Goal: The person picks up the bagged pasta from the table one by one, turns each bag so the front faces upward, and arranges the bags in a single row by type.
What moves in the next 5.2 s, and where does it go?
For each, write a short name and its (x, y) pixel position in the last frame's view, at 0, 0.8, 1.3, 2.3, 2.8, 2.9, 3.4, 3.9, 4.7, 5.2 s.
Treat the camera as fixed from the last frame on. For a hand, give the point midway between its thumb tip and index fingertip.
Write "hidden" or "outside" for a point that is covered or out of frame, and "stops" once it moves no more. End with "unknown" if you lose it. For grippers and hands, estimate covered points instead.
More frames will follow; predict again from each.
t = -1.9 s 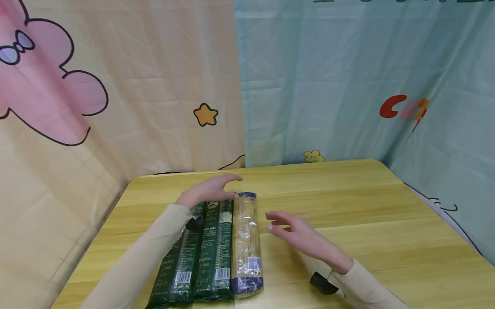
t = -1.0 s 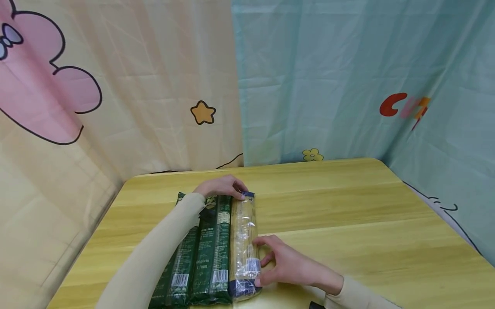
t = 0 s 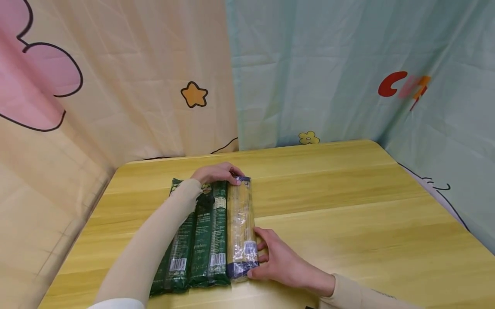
right hand: (249, 251) (247, 253) (248, 252) (247, 261) (248, 257) (248, 257) (247, 255) (247, 255) (244, 254) (244, 250)

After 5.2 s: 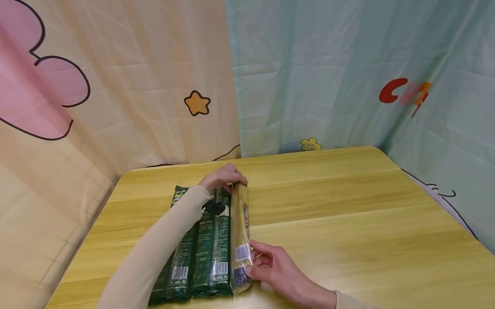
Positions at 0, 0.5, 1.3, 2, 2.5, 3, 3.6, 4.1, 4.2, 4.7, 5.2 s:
right hand: (246, 257) (240, 256) (241, 253) (242, 251) (243, 252) (244, 260) (243, 259) (248, 259) (249, 260) (255, 262) (250, 268)

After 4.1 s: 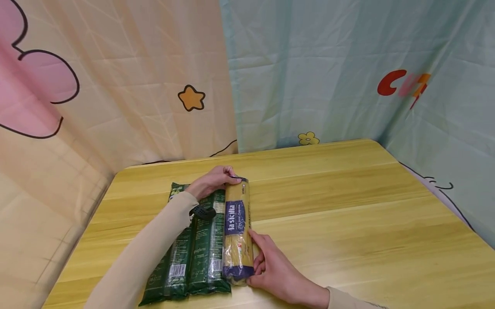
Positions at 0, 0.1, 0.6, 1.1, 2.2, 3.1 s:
clear and blue spaghetti bag: (237, 228) (238, 229) (241, 231) (240, 231) (241, 228) (267, 207)
left hand: (235, 181) (237, 181) (242, 184) (241, 187) (239, 182) (256, 164)
right hand: (246, 257) (247, 257) (253, 259) (247, 266) (249, 260) (282, 230)

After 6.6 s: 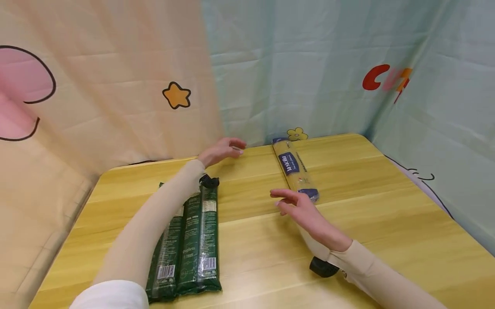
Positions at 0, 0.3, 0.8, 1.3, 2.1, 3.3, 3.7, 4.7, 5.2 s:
left hand: (242, 149) (228, 163) (211, 179) (209, 182) (207, 183) (205, 180) (209, 180) stops
right hand: (271, 199) (245, 220) (220, 253) (213, 265) (213, 262) stops

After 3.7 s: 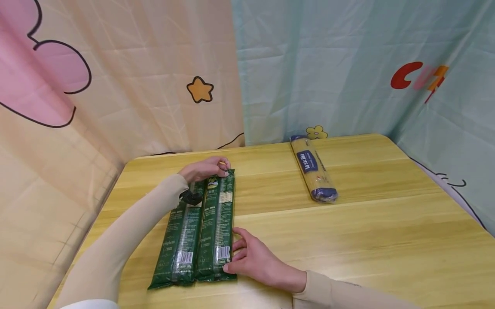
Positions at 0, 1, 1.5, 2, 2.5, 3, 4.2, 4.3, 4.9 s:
left hand: (226, 173) (227, 173) (227, 172) (228, 170) (229, 171) (236, 174) (220, 175) stops

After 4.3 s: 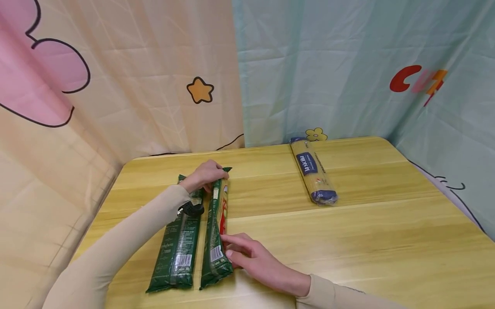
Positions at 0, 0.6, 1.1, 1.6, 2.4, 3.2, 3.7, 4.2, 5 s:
green Olivoila spaghetti bag: (217, 226) (215, 224) (215, 222) (214, 225) (213, 224) (214, 223) (215, 222) (216, 221) (244, 198)
left hand: (220, 177) (221, 179) (220, 174) (225, 178) (220, 174) (218, 174) (218, 174) (216, 172) (235, 154)
right hand: (220, 246) (221, 248) (222, 245) (222, 247) (223, 250) (221, 256) (220, 253) (221, 249) (253, 222)

